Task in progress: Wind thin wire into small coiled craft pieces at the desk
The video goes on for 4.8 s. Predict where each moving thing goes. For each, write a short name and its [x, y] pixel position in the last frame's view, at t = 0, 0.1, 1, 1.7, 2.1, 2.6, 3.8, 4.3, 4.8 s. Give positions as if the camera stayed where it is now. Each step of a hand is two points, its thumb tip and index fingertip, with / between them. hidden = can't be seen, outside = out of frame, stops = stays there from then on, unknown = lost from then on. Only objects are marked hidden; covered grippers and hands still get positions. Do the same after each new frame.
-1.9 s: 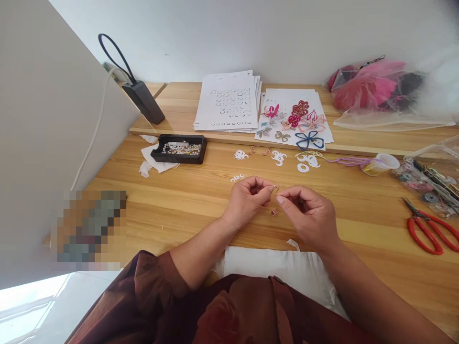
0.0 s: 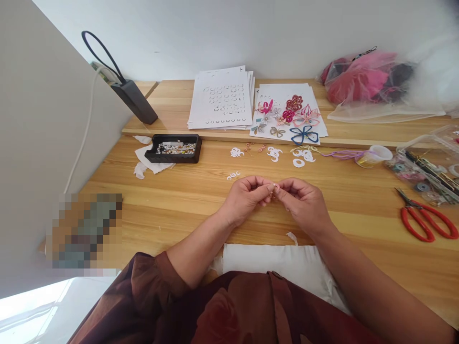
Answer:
left hand: [280, 185]/[272, 190] [275, 180]/[267, 186] [280, 189]/[275, 193] [280, 190]/[272, 194] [280, 188]/[273, 192] [272, 180]/[265, 184] [272, 181]/[266, 186] [281, 190]/[275, 193] [271, 182]/[266, 186]

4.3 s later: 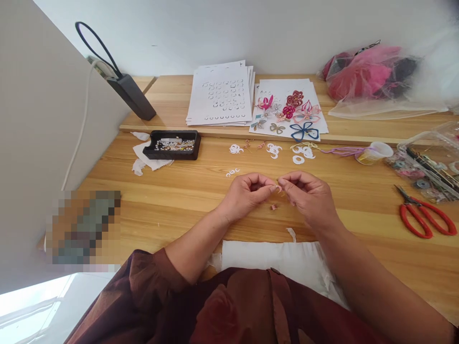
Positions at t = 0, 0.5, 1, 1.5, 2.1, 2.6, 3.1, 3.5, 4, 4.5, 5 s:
small curved wire-wrapped craft piece: [278, 188] [269, 179] [280, 191] [267, 177] [279, 190] [267, 178] [279, 190] [271, 180] [278, 190] stops
left hand: [281, 187]/[274, 190] [270, 178]/[265, 182] [283, 190]/[275, 193] [270, 175]/[264, 180] [281, 189]/[274, 192] [269, 177]/[264, 181] [280, 188]/[274, 191] [273, 178]/[266, 183] [279, 188]/[273, 192] [282, 191]/[273, 194] [285, 191]/[276, 193]
right hand: [277, 180]/[279, 183] [270, 192]/[272, 196] [279, 182]/[281, 185] [267, 192]/[271, 197] [279, 181]/[282, 183] [266, 194]/[269, 198] [280, 181]/[282, 184] [267, 190]/[272, 196] [281, 182]/[281, 185] stops

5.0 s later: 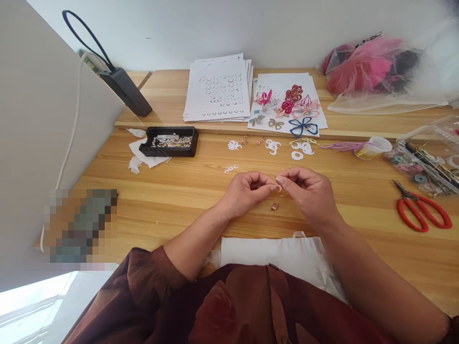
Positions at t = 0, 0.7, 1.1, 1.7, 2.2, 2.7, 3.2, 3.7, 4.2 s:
small curved wire-wrapped craft piece: [279, 187] [268, 176] [277, 188] [269, 175] [275, 186] [274, 179] [266, 175] [272, 183] [273, 181]
tiny copper wire spool: [275, 206] [275, 206] [275, 206] [275, 206] [275, 206] [275, 206] [267, 212] stops
left hand: [284, 187]/[274, 189] [269, 176]/[265, 178] [279, 187]/[272, 190] [271, 173]/[265, 178] [274, 185]/[271, 188] [277, 178]/[270, 182] [266, 174]/[263, 177] [274, 183]/[269, 186] [274, 182]/[271, 183]
right hand: [276, 179]/[279, 182] [271, 188]/[273, 192] [279, 180]/[280, 182] [266, 185]/[272, 189] [278, 181]/[279, 184] [273, 178]/[277, 181] [267, 187]/[272, 191] [277, 181]/[276, 183] [276, 180]/[278, 182]

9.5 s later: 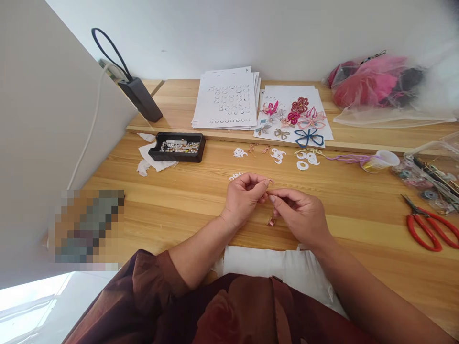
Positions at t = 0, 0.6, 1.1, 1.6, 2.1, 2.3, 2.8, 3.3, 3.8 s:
small curved wire-wrapped craft piece: [271, 183] [281, 195] [274, 184] [278, 191] [279, 189] [273, 182] [283, 196] stops
tiny copper wire spool: [272, 223] [272, 223] [272, 223] [272, 223] [272, 223] [272, 223] [272, 213] stops
left hand: [273, 181]/[267, 185] [284, 193]/[275, 197] [278, 183]/[271, 188] [281, 189]/[273, 194] [283, 188]/[275, 192] [276, 181]/[269, 186] [285, 195]/[277, 198] stops
right hand: [269, 197]/[266, 196] [286, 188]/[286, 191] [270, 194]/[273, 197] [284, 192]/[284, 194] [276, 189]/[279, 192] [270, 196]/[272, 200] [286, 187]/[287, 189] stops

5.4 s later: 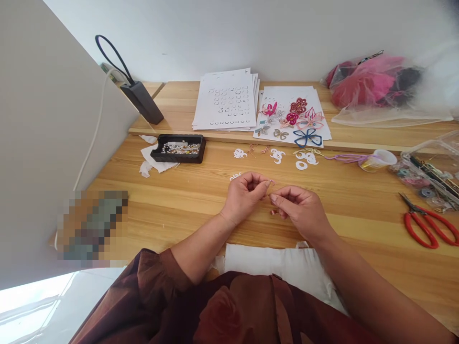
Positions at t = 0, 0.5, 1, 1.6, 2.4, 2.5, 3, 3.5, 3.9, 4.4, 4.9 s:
small curved wire-wrapped craft piece: [273, 182] [270, 183] [273, 186] [283, 195] [274, 187] [275, 188] [273, 185] [276, 191] stops
tiny copper wire spool: [273, 212] [264, 214] [258, 217] [266, 213] stops
left hand: [274, 181]/[268, 185] [275, 183]/[268, 187] [274, 185]/[269, 188] [285, 193]/[279, 196] [278, 187]/[270, 189] [279, 188]/[271, 190] [276, 184]/[269, 187] [277, 188]/[273, 192] [278, 190]/[275, 194] [277, 186]/[273, 190] [278, 190]/[274, 191]
right hand: [269, 195]/[273, 201] [275, 197]/[275, 202] [280, 197]/[278, 198] [279, 188]/[282, 193] [276, 192]/[278, 185] [276, 192]/[276, 187] [283, 185]/[283, 182] [279, 187]/[281, 190] stops

